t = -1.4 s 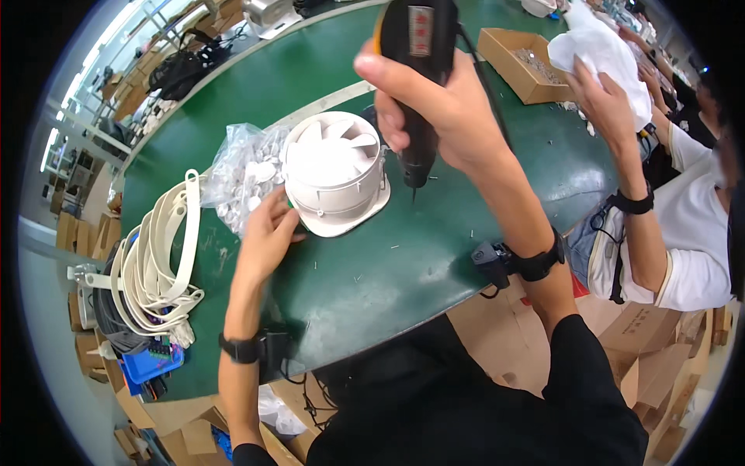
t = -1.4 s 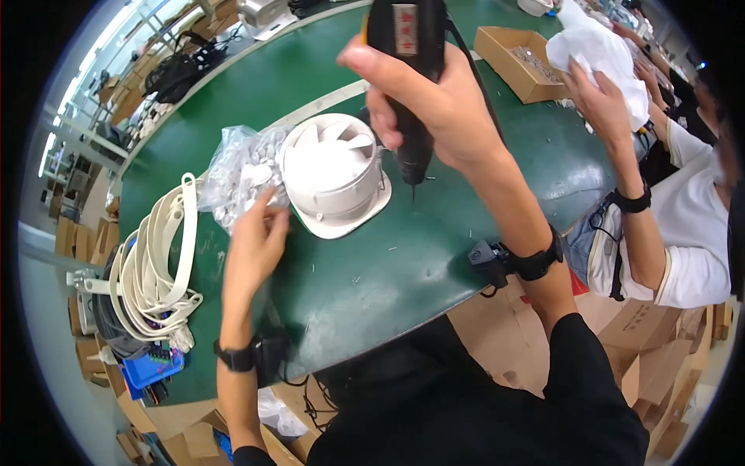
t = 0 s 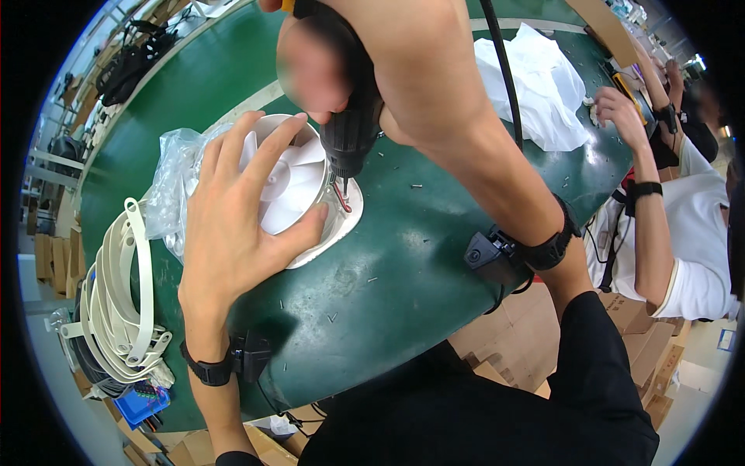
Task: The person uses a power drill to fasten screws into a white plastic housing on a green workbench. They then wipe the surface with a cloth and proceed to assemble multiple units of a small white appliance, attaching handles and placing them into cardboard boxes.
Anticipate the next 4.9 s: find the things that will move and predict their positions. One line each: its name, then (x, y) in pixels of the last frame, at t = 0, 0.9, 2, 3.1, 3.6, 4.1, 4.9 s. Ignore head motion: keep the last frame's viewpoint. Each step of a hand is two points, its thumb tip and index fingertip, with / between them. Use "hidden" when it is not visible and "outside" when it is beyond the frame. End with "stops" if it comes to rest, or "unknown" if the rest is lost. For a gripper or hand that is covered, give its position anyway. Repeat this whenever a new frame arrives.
black electric screwdriver: (340, 70) (358, 53) (361, 50) (269, 38) (285, 54) (292, 39) outside
white plastic fan housing: hidden (306, 187) (312, 203) (309, 226) (302, 232) (286, 228) (282, 218)
right hand: outside outside/(249, 46) outside/(267, 2) (183, 85)/(250, 74) (190, 93)/(274, 95) (201, 75)/(257, 74) outside

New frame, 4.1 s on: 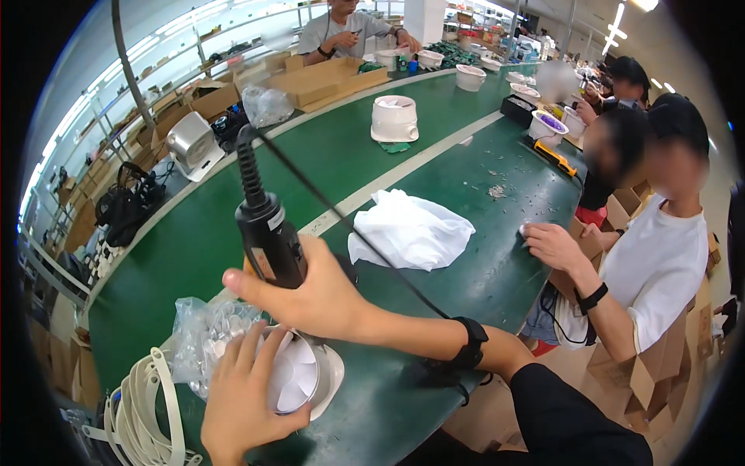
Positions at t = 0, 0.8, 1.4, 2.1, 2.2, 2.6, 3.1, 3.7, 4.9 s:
black electric screwdriver: (277, 259) (303, 200) (408, 137) (276, 218) (270, 219) (284, 212) (327, 207) (307, 232) (247, 280)
white plastic fan housing: (297, 373) (288, 365) (295, 365) (313, 358) (312, 360) (312, 352) (309, 341) (300, 345) (301, 363)
left hand: (303, 408)/(282, 335) (327, 386)/(326, 373) (337, 374)/(322, 342) (303, 386)/(276, 319) (303, 387)/(282, 321) (309, 366)/(279, 310) (314, 355)/(286, 294) (306, 341)/(268, 296) (307, 342)/(273, 308)
right hand: (229, 284)/(261, 281) (252, 207)/(281, 209) (382, 99)/(387, 125) (255, 246)/(286, 238) (250, 250)/(282, 238) (266, 243)/(297, 228) (279, 233)/(307, 254) (264, 261)/(296, 269) (225, 304)/(245, 268)

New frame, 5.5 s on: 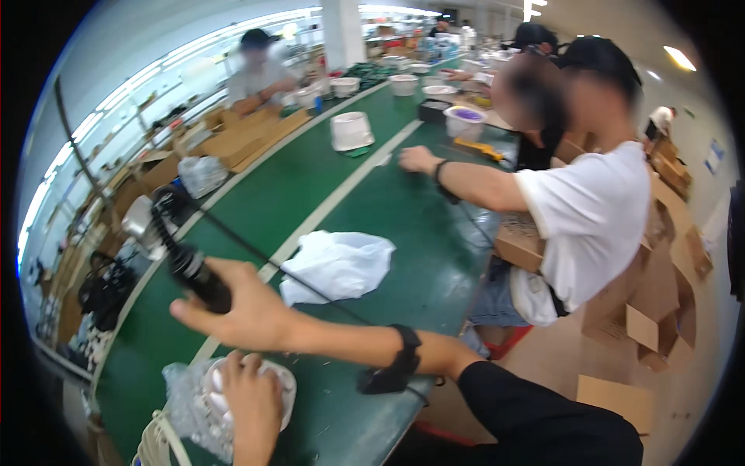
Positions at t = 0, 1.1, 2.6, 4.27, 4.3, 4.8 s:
black electric screwdriver: (205, 285) (278, 214) (200, 325) (258, 221) (260, 217) (279, 200)
white plastic fan housing: (250, 394) (241, 396) (256, 400) (198, 380) (187, 374) (193, 372)
left hand: (277, 385)/(271, 380) (286, 369)/(277, 345) (270, 413)/(237, 360) (198, 410)/(179, 390) (185, 407)/(174, 388) (232, 429)/(150, 389)
right hand: (178, 308)/(204, 302) (233, 181)/(245, 198) (178, 359)/(209, 353) (215, 207)/(234, 234) (216, 201)/(235, 232) (237, 190)/(246, 198)

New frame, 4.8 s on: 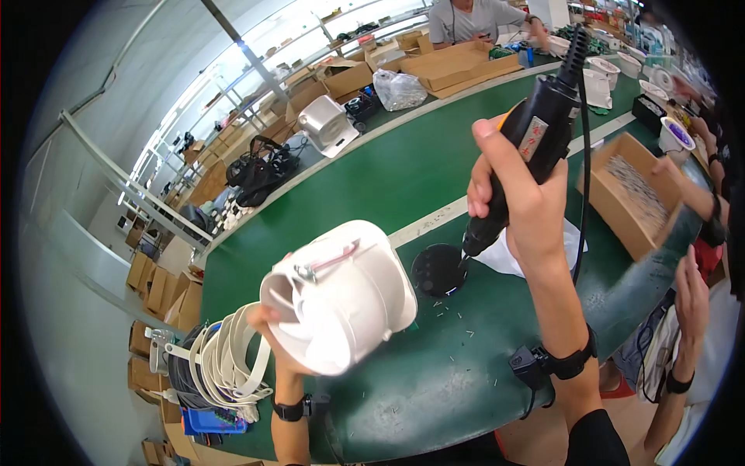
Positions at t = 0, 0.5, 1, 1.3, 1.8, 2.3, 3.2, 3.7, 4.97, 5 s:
black electric screwdriver: (524, 157) (496, 165) (474, 161) (477, 165) (420, 231) (543, 329) (539, 287) (547, 274) (551, 297) (551, 297)
white plastic fan housing: (338, 297) (357, 182) (371, 173) (385, 172) (451, 135) stops
cardboard box of screws: (631, 195) (631, 195) (631, 195) (631, 195) (631, 195) (631, 195) (631, 195) (631, 195) (618, 160) (609, 164)
clear bag of white parts: (310, 322) (310, 322) (310, 322) (310, 322) (312, 309) (317, 306) (319, 296) stops
left hand: (340, 353)/(273, 286) (363, 193)/(340, 196) (380, 185)/(350, 159) (373, 194)/(351, 160) (338, 344)/(325, 311) (364, 375)/(355, 334) (391, 287)/(377, 263) (406, 298)/(412, 284) (388, 276)/(396, 255) (381, 271)/(392, 243)
right hand: (477, 126)/(482, 138) (433, 145)/(457, 176) (420, 167)/(436, 186) (424, 162)/(448, 180) (392, 238)/(404, 218) (527, 293)/(530, 295) (537, 297)/(547, 271) (545, 298)/(558, 274) (676, 188)/(667, 183) (680, 191)/(671, 185)

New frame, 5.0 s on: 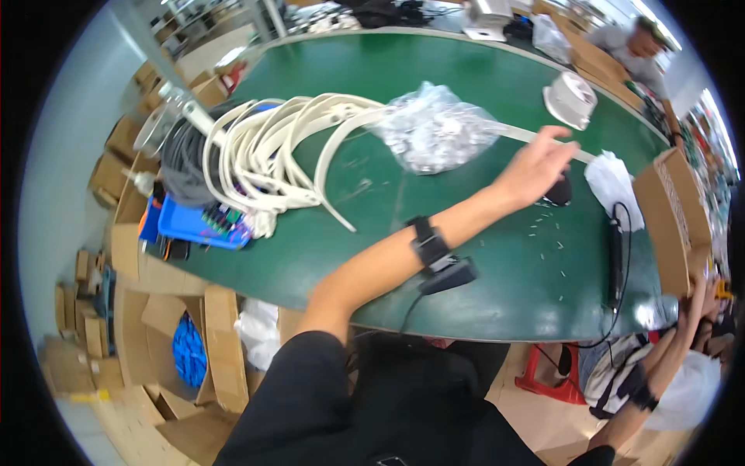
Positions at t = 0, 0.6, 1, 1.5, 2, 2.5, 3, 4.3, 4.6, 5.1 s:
cardboard box of screws: (675, 221) (553, 342) (563, 352) (561, 357) (529, 405) (526, 405) (511, 417) (521, 364) (522, 361) (530, 363)
small white wad of cloth: (262, 221) (262, 221) (264, 216) (380, 234) (517, 178) (556, 172) (530, 132) (525, 189) (557, 213) (565, 331)
black round disc: (558, 191) (558, 191) (558, 191) (558, 191) (558, 191) (552, 188) (568, 164) stops
left hand: (572, 149)/(567, 136) (488, 275)/(500, 258) (271, 220)/(255, 216) (365, 248)/(362, 235) (504, 180)/(513, 167) (542, 178)/(563, 182) (520, 134)/(537, 125) (516, 190)/(529, 173) (545, 212)/(566, 206) (543, 330)/(569, 334)
right hand: (695, 282)/(692, 274) (591, 395)/(603, 379) (586, 410)/(597, 387) (569, 417)/(575, 399) (531, 451)/(547, 432) (533, 446)/(545, 428) (515, 457)/(528, 442) (501, 400)/(536, 382) (504, 398)/(535, 381) (513, 399)/(541, 380)

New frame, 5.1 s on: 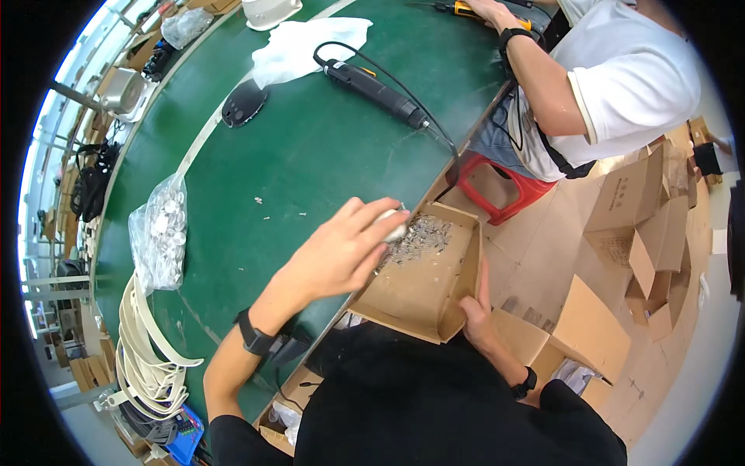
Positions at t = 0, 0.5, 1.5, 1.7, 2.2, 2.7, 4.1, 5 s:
cardboard box of screws: (421, 271) (421, 274) (455, 239) (432, 266) (437, 259) (452, 234) outside outside
small white wad of cloth: (393, 225) (221, 184) (445, 236) (228, 263) (421, 225) (427, 139) (287, 172) (290, 174)
left hand: (378, 248)/(406, 216) (224, 198)/(222, 167) (431, 268)/(456, 235) (230, 279)/(216, 252) (405, 244)/(423, 205) (420, 150)/(431, 124) (289, 176)/(288, 148) (297, 177)/(293, 150)
right hand: (461, 300)/(474, 246) (465, 302)/(476, 245) (474, 267)/(480, 215) (483, 285)/(489, 236) (464, 283)/(476, 225) (478, 266)/(494, 211) outside (384, 81)/(405, 76)

